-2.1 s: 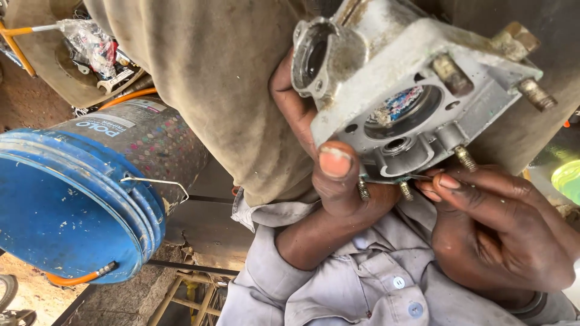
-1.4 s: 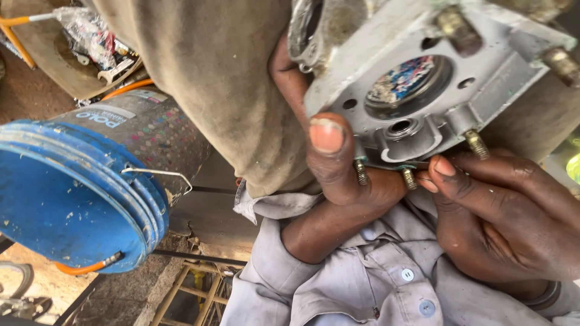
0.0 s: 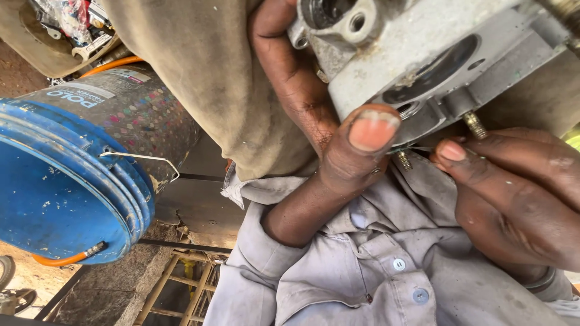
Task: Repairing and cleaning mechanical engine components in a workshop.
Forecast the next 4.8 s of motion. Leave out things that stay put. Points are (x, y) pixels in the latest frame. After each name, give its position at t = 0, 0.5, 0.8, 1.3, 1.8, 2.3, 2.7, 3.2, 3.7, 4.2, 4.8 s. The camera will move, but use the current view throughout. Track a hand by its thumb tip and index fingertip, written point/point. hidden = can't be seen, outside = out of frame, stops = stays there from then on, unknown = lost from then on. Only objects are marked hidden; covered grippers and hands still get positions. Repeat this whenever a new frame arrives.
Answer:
silver metal engine housing with studs: (426, 59) (422, 60) (420, 59) (426, 63) (419, 76) (402, 74) (417, 68) (409, 71) (427, 75) (396, 73) (429, 54)
thin metal scraper blade: (424, 149) (415, 150) (413, 149) (415, 147) (417, 145) (416, 144) (415, 143) (406, 141) hidden hidden (512, 126)
left hand: (380, 121)/(308, 16) (369, 125)/(300, 22) (390, 117)/(306, 25) (385, 135)/(313, 24) (375, 134)/(298, 16) (369, 127)/(296, 23) (367, 131)/(310, 18) (368, 129)/(302, 24) (428, 142)/(320, 28) (397, 153)/(292, 26) (404, 119)/(316, 26)
right hand: (451, 155)/(450, 151) (450, 155)/(442, 148) (453, 158)/(440, 144) (474, 155)/(459, 135) (459, 140)/(444, 141) (457, 156)/(441, 149) (474, 152)/(446, 135) (455, 135)/(436, 140) (420, 163)/(405, 149) (455, 147)/(426, 146) (554, 129)/(565, 122)

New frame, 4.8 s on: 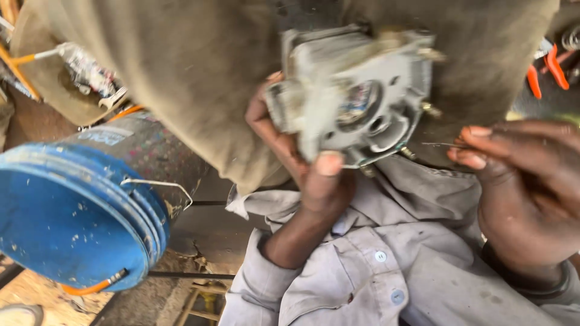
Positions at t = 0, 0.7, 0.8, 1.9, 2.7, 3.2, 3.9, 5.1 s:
silver metal engine housing with studs: (355, 100) (339, 90) (339, 90) (350, 95) (355, 99) (367, 99) (364, 97) (341, 92)
thin metal scraper blade: (442, 144) (395, 133) (392, 133) (398, 140) (396, 142) (417, 149) (418, 153) (407, 145)
left hand: (337, 152)/(274, 84) (332, 122)/(337, 92) (337, 128)/(340, 97) (323, 145)/(337, 113) (343, 143)/(349, 132) (352, 152)/(356, 141) (350, 151)/(354, 141) (330, 136)/(345, 114)
right hand: (475, 144)/(477, 138) (432, 130)/(417, 113) (428, 139)/(410, 122) (423, 143)/(411, 137) (415, 150)/(404, 129) (429, 152)/(416, 133) (440, 162)/(428, 144) (430, 152)/(419, 129)

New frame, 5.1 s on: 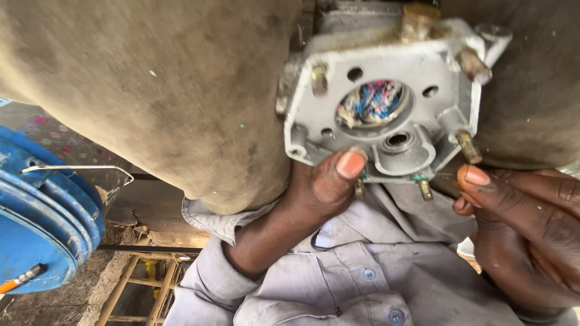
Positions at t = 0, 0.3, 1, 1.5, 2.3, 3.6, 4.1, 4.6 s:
silver metal engine housing with studs: (384, 95) (377, 94) (369, 94) (385, 99) (412, 95) (411, 127) (392, 110) (392, 104)
thin metal scraper blade: (446, 178) (437, 180) (442, 183) (441, 184) hidden (509, 165) (490, 148) (501, 151)
left hand: (361, 158)/(376, 121) (356, 156)/(371, 133) (347, 150)/(350, 168) (364, 155)/(367, 122) (396, 167)/(390, 99) (415, 213)/(355, 108) (384, 196)/(375, 114) (376, 191)/(367, 101)
right hand: (470, 192)/(474, 169) (477, 192)/(476, 177) (480, 196)/(473, 186) (482, 198)/(474, 176) (477, 210)/(463, 179) (511, 171)/(539, 172) (512, 158)/(531, 160) (501, 172)/(521, 173)

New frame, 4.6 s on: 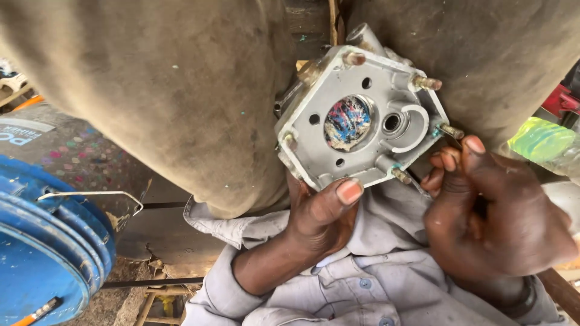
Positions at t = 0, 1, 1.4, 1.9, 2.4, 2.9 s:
silver metal engine housing with studs: (357, 116) (361, 115) (358, 123) (354, 121) (349, 126) (335, 113)
thin metal scraper blade: (454, 143) (460, 143) (461, 161) (443, 158) (447, 162) (443, 140)
left hand: (353, 191)/(339, 117) (357, 188)/(342, 128) (355, 190)/(332, 128) (351, 196)/(332, 133) (340, 198)/(326, 134) (338, 193)/(338, 167)
right hand: (460, 162)/(473, 159) (461, 169)/(475, 159) (458, 184)/(468, 170) (449, 178)/(451, 166) (460, 188)/(461, 173) (462, 144)/(456, 149)

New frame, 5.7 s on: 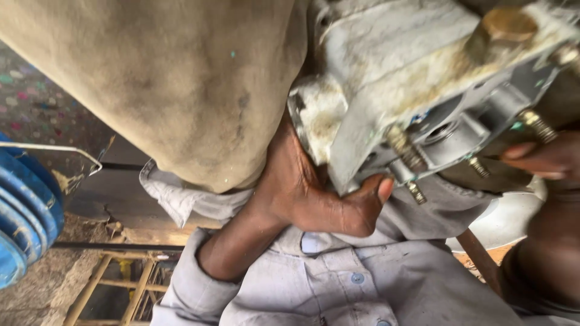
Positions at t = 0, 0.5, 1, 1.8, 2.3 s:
silver metal engine housing with studs: (426, 91) (417, 84) (423, 93) (389, 96) (367, 95)
left hand: (371, 195)/(346, 93) (379, 198)/(357, 99) (377, 199)/(363, 110) (357, 188)/(358, 92) (332, 180)/(362, 131)

